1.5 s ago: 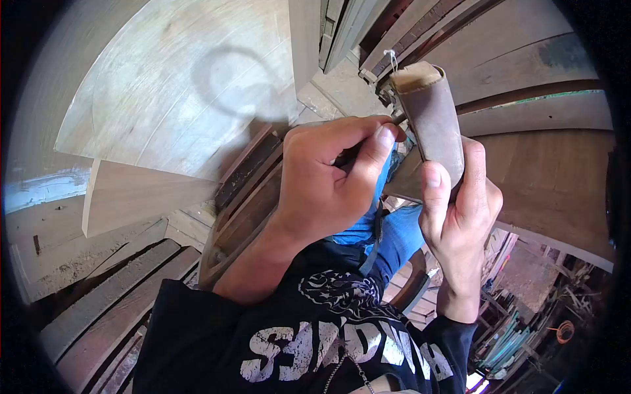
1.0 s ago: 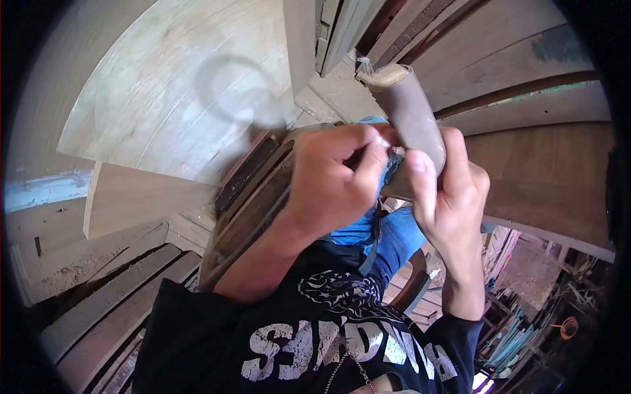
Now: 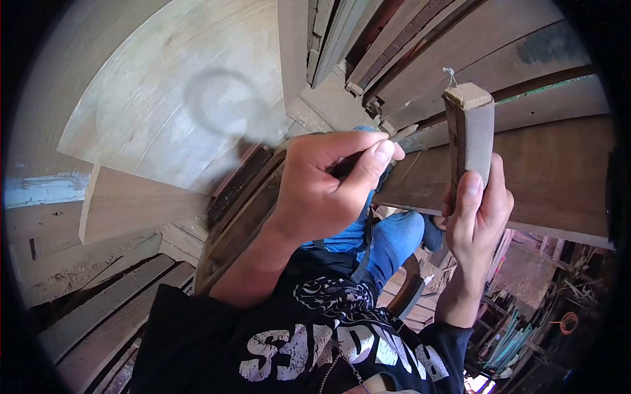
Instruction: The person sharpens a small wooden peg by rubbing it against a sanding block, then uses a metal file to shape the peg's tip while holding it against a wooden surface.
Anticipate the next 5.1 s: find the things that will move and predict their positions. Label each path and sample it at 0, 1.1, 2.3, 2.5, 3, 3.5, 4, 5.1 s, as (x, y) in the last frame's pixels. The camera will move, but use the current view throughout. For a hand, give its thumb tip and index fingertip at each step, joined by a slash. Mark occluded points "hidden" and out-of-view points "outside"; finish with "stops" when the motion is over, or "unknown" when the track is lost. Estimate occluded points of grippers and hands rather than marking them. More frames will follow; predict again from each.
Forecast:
sandpaper-wrapped wooden block: (471, 143) (426, 130) (424, 132) (421, 147) (487, 146) (475, 166) (488, 149) (474, 152)
thin pointed wooden stick: (396, 138) (398, 140) (400, 149) (399, 149) (395, 147) (388, 152) (395, 165) (393, 166)
left hand: (383, 146)/(392, 152) (384, 149)/(389, 148) (392, 159)/(392, 162) (384, 155)/(385, 155) (390, 150)/(397, 153) (375, 159)/(395, 137) (381, 172)/(395, 155) (382, 173)/(394, 155)
right hand: (471, 165)/(462, 158) (410, 165)/(439, 145) (408, 162)/(439, 155) (403, 176)/(434, 155) (478, 161)/(482, 161) (468, 183)/(457, 177) (422, 181)/(452, 144) (426, 188)/(443, 155)

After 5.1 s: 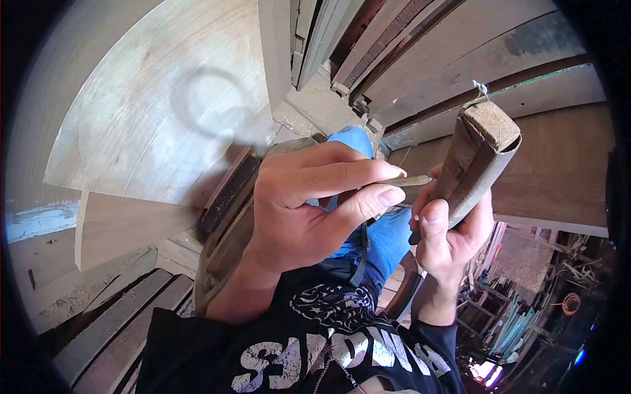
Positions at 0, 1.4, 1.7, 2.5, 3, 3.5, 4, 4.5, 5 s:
sandpaper-wrapped wooden block: (472, 163) (405, 148) (404, 156) (421, 171) (424, 173) (463, 156) (451, 162) (455, 169) (449, 183)
thin pointed wooden stick: (389, 183) hidden hidden hidden hidden (392, 158) stops
left hand: (378, 190)/(391, 171) (374, 167)/(376, 168) (369, 160)/(375, 163) (381, 170)/(388, 164) (385, 177)/(390, 175) (377, 166)/(378, 157) (375, 167)/(378, 150) (375, 167)/(382, 148) (379, 168)/(383, 150)
right hand: (425, 205)/(440, 164) (386, 189)/(420, 163) (386, 192)/(419, 173) (397, 199)/(427, 177) (402, 203)/(431, 181) (449, 176)/(450, 170) (432, 191)/(436, 173) (447, 204)/(437, 174) (419, 218)/(436, 186)

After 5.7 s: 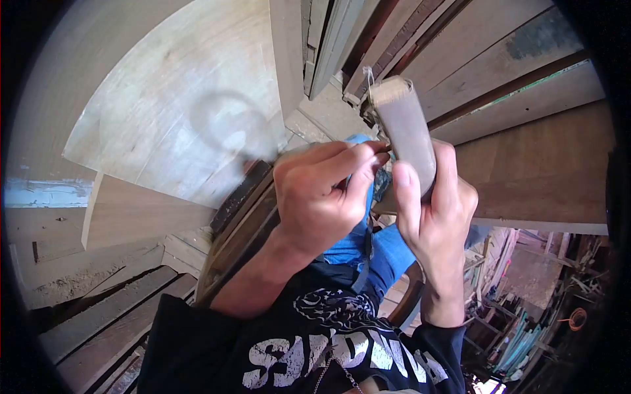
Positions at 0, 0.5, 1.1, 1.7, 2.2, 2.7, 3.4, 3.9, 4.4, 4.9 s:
sandpaper-wrapped wooden block: (406, 136) (397, 135) (384, 133) (374, 120) (435, 137) (435, 134) (406, 133) (389, 125) (383, 129) (377, 134)
thin pointed wooden stick: (383, 150) hidden hidden hidden (350, 123) (363, 130) (351, 123) (357, 132) hidden hidden
left hand: (369, 156)/(373, 157) (362, 148)/(370, 139) (340, 132)/(345, 122) (352, 146)/(358, 136) (339, 129)/(336, 117) (348, 136)/(349, 124) (336, 129)/(337, 115) (346, 138)/(347, 132) (344, 139)/(348, 126) (338, 133)/(341, 123)
right hand: (386, 169)/(416, 146) (385, 175)/(411, 158) (364, 164)/(392, 150) (362, 155)/(398, 149) (427, 155)/(435, 154) (418, 161)/(423, 149) (386, 170)/(405, 138) (378, 162)/(397, 135) (374, 165)/(393, 141) (363, 171)/(387, 145)

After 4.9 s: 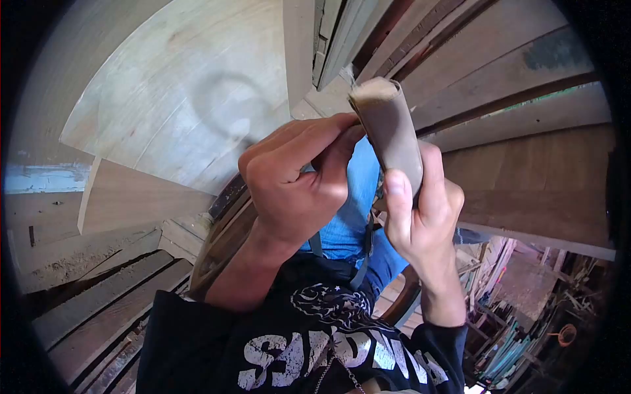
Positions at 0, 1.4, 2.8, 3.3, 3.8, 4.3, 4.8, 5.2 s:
sandpaper-wrapped wooden block: (390, 134) (442, 142) (462, 120) (454, 156) (420, 132) (408, 123) (494, 136) (488, 200)
thin pointed wooden stick: hidden (376, 126) (383, 133) (383, 130) (389, 134) (377, 129) (398, 152) (389, 139)
left hand: (349, 130)/(354, 120) (359, 133)/(359, 119) (363, 138)/(368, 126) (360, 130)/(366, 121) (365, 139)/(363, 140) (364, 139)/(363, 143) (375, 150)/(380, 142) (371, 149)/(364, 137)
right hand: (372, 172)/(400, 146) (417, 178)/(437, 147) (453, 145)/(454, 142) (434, 187)/(440, 164) (394, 176)/(424, 147) (383, 162)/(418, 130) (443, 156)/(462, 130) (378, 224)/(414, 147)

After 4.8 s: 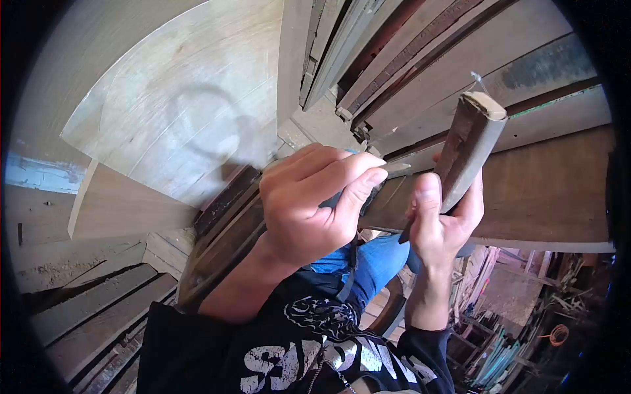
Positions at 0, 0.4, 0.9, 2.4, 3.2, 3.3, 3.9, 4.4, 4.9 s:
sandpaper-wrapped wooden block: (469, 153) (464, 204) (420, 198) (468, 275) (483, 309) (483, 314) (483, 318) stops
thin pointed wooden stick: (388, 168) (381, 157) (375, 150) (492, 278) (504, 297) (504, 302) (504, 293) stops
left hand: (369, 167)/(374, 160) (365, 166)/(361, 156) (363, 155)/(361, 147) (499, 273)/(485, 279) (531, 316)/(529, 300) (532, 322)/(539, 296) (530, 303)/(540, 277) (527, 297)/(536, 281) (528, 301)/(537, 285)
right hand: (426, 171)/(441, 149) (372, 229)/(402, 164) (355, 228)/(398, 151) (442, 282)/(464, 256) (461, 309)/(469, 304) (462, 310)/(469, 307) (462, 312)/(468, 306) (464, 308)/(472, 302) (467, 306)/(475, 300)

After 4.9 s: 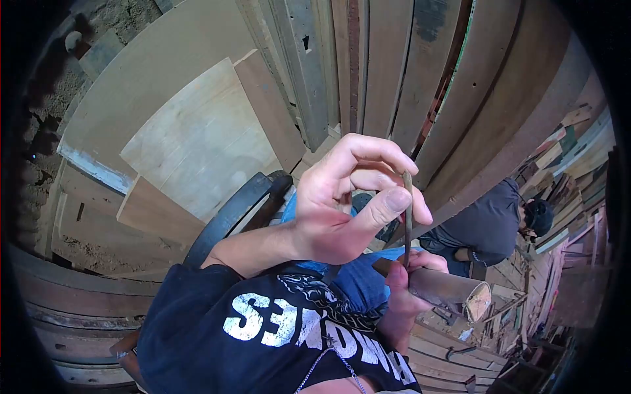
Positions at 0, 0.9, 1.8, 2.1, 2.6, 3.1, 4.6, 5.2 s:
sandpaper-wrapped wooden block: (444, 290) (447, 290) (451, 289) (436, 281) (423, 278) (413, 281) (333, 372) (302, 377)
thin pointed wooden stick: (408, 222) (409, 223) (389, 233) (385, 242) (384, 256) (372, 265) (336, 264) (319, 260)
left hand: (406, 194)/(404, 158) (401, 192)/(399, 165) (368, 179)/(375, 175) (346, 191)/(353, 186) (344, 213)/(347, 201) (349, 226)/(344, 212) (356, 188)/(347, 180) (342, 179)/(338, 175)
right hand: (387, 262)/(410, 259) (395, 257)/(417, 257) (407, 261)/(423, 260) (399, 268)/(414, 258) (396, 282)/(403, 281) (383, 293)/(390, 288) (322, 313)/(332, 326) (301, 313)/(305, 324)

